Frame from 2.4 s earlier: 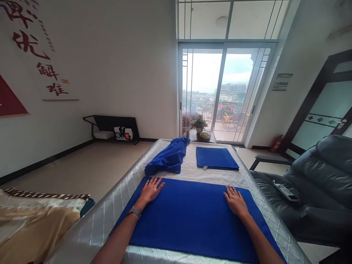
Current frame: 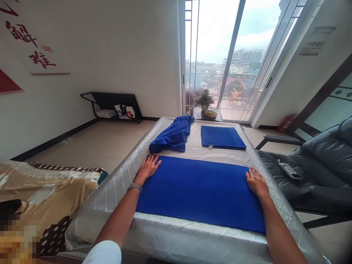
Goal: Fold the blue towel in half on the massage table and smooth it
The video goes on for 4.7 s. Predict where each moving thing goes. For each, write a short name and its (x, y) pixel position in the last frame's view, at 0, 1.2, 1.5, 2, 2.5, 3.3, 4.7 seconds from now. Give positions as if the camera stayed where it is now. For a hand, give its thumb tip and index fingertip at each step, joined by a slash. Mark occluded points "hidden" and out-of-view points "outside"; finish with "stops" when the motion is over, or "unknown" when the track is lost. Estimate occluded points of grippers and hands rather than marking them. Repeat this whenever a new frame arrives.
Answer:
left hand: (160, 162)/(159, 155) (149, 184)/(146, 173) (163, 186)/(161, 173) (160, 193)/(160, 179) (152, 183)/(146, 172) (190, 166)/(188, 159) (180, 161)/(180, 156)
right hand: (247, 173)/(249, 168) (259, 201)/(259, 190) (235, 199)/(234, 187) (226, 203)/(229, 190) (240, 199)/(243, 188) (210, 171)/(212, 164) (247, 173)/(252, 168)

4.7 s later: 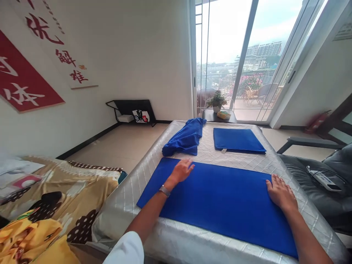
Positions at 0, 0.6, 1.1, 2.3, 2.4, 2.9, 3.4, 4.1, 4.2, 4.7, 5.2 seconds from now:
left hand: (191, 164)/(191, 159) (182, 165)/(179, 158) (176, 164)/(173, 157) (170, 162)/(168, 156) (170, 162)/(168, 156) (178, 162)/(174, 156) (215, 173)/(213, 164) (170, 162)/(166, 156) (170, 162)/(166, 156) (213, 188)/(212, 175) (163, 183)/(161, 173)
right hand: (266, 179)/(271, 174) (266, 179)/(270, 173) (212, 172)/(214, 164) (265, 180)/(269, 174) (265, 180)/(269, 174) (253, 175)/(256, 168) (211, 175)/(210, 165) (265, 180)/(270, 173) (265, 179)/(270, 173) (211, 186)/(211, 175) (271, 203)/(276, 192)

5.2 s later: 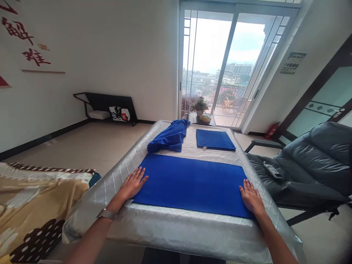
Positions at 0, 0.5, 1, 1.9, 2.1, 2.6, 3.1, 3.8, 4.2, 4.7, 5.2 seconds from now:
left hand: (149, 179)/(147, 170) (174, 185)/(173, 174) (156, 189)/(151, 177) (196, 185)/(194, 174) (180, 182)/(178, 171) (148, 173)/(141, 166) (198, 168)/(196, 161) (159, 160)/(155, 155) (154, 160)/(150, 155) (154, 159)/(151, 154) (192, 165)/(191, 160)
right hand: (240, 188)/(243, 181) (214, 193)/(215, 183) (225, 197)/(226, 186) (195, 183)/(197, 173) (207, 185)/(210, 176) (238, 187)/(241, 179) (194, 168)/(196, 161) (234, 173)/(236, 168) (237, 173)/(241, 169) (238, 172)/(240, 168) (199, 167)/(198, 161)

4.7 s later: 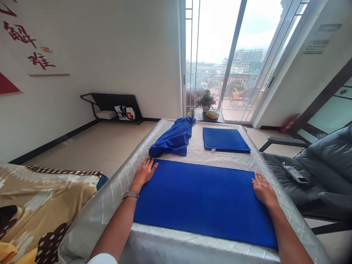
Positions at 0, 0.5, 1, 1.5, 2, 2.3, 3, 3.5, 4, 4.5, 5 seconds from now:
left hand: (156, 165)/(153, 158) (199, 173)/(197, 165) (186, 171)/(184, 162) (160, 164)/(155, 158) (159, 163)/(155, 158) (176, 166)/(175, 159) (196, 172)/(194, 164) (157, 165)/(155, 159) (162, 164)/(159, 156) (196, 186)/(194, 174) (155, 181)/(150, 171)
right hand: (254, 180)/(256, 174) (206, 175)/(206, 167) (218, 176)/(218, 168) (252, 180)/(255, 174) (252, 179)/(255, 173) (234, 173)/(234, 164) (207, 175)/(208, 166) (255, 181)/(257, 175) (250, 179)/(253, 172) (209, 187)/(212, 176) (254, 198)/(257, 188)

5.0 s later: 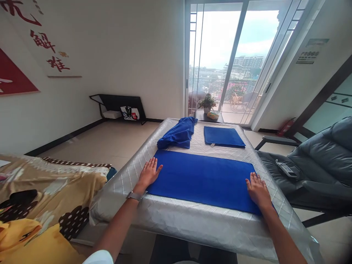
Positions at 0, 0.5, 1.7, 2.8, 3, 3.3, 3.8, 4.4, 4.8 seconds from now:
left hand: (163, 167)/(158, 159) (191, 184)/(190, 172) unknown
right hand: (245, 181)/(249, 174) (209, 186)/(212, 176) (254, 194)/(257, 187) (201, 184)/(205, 175) (202, 184)/(205, 175) (204, 186)/(204, 176) (203, 184)/(206, 175) (256, 195)/(261, 187) (255, 195)/(260, 187)

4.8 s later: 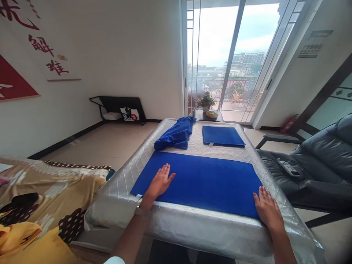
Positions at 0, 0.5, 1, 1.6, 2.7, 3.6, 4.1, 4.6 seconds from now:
left hand: (174, 175)/(170, 166) (176, 175)/(172, 166) (157, 173)/(152, 165) (157, 173)/(152, 165) (193, 167)/(190, 159) (162, 158)/(157, 154) stops
right hand: (255, 196)/(261, 188) (255, 196)/(261, 189) (246, 186)/(250, 180) (231, 181)/(234, 173) (252, 184)/(256, 178) (216, 170)/(217, 162) (216, 165)/(217, 159) (242, 166)/(246, 162)

